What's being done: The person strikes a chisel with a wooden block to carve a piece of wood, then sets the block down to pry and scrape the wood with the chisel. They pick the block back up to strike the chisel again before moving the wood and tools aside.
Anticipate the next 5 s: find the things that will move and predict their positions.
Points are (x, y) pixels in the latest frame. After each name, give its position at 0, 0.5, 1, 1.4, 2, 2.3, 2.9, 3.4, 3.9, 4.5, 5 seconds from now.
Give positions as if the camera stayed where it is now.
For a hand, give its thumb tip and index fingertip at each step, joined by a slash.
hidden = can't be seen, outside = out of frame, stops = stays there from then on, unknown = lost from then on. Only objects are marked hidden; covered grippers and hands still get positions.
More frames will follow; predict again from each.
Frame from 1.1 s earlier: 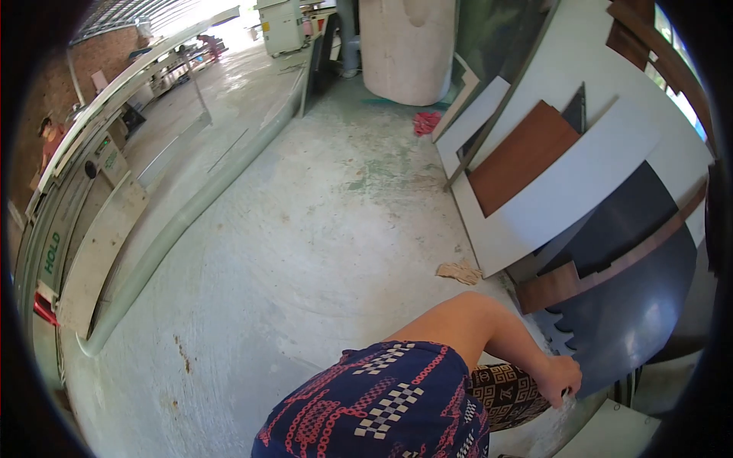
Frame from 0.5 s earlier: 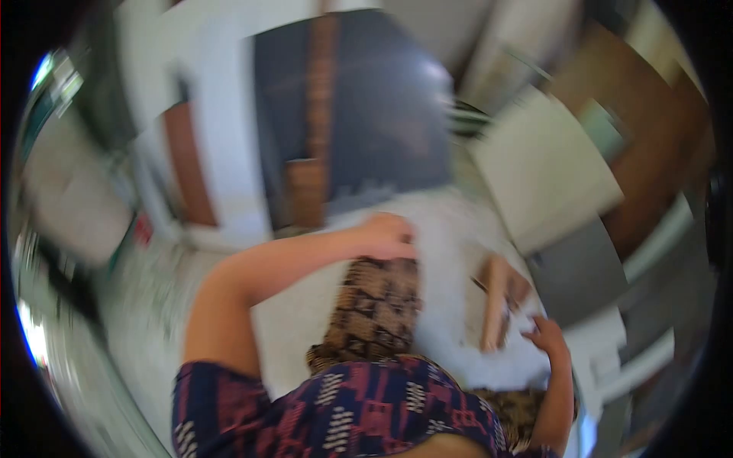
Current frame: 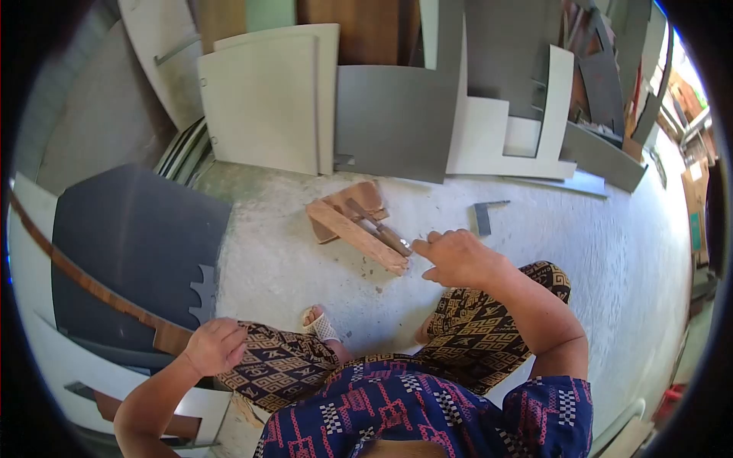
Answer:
left hand: (241, 348)/(242, 336) (248, 315)/(251, 300) (254, 311)/(267, 300) (286, 359)/(292, 347) (310, 414)/(296, 395) (370, 398)/(347, 387) unknown
right hand: (430, 277)/(421, 248) (433, 248)/(425, 211) (406, 271)/(400, 243) (383, 287)/(391, 270) (496, 451)/(492, 411) (541, 442)/(530, 411) (621, 395)/(613, 374) (634, 211)/(613, 201) (491, 173)/(488, 152) (647, 277)/(634, 254) (643, 400)/(642, 390)

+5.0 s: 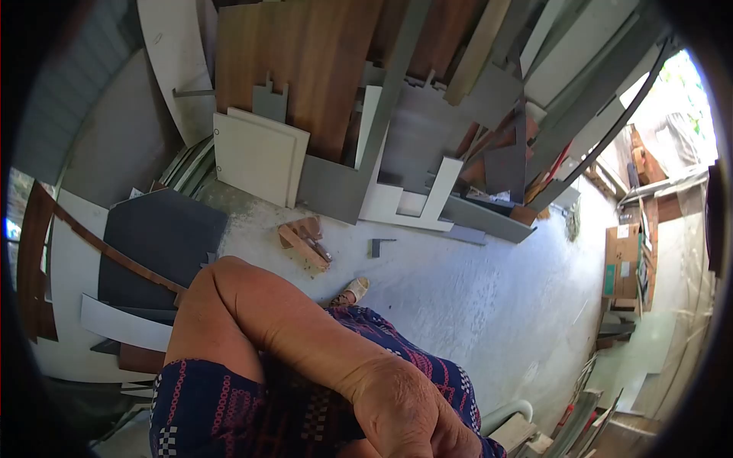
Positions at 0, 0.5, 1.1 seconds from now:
left hand: outside (481, 445)/outside (435, 445)/outside
right hand: (430, 365)/(437, 362) (434, 359)/(438, 357) (425, 379)/(429, 378)

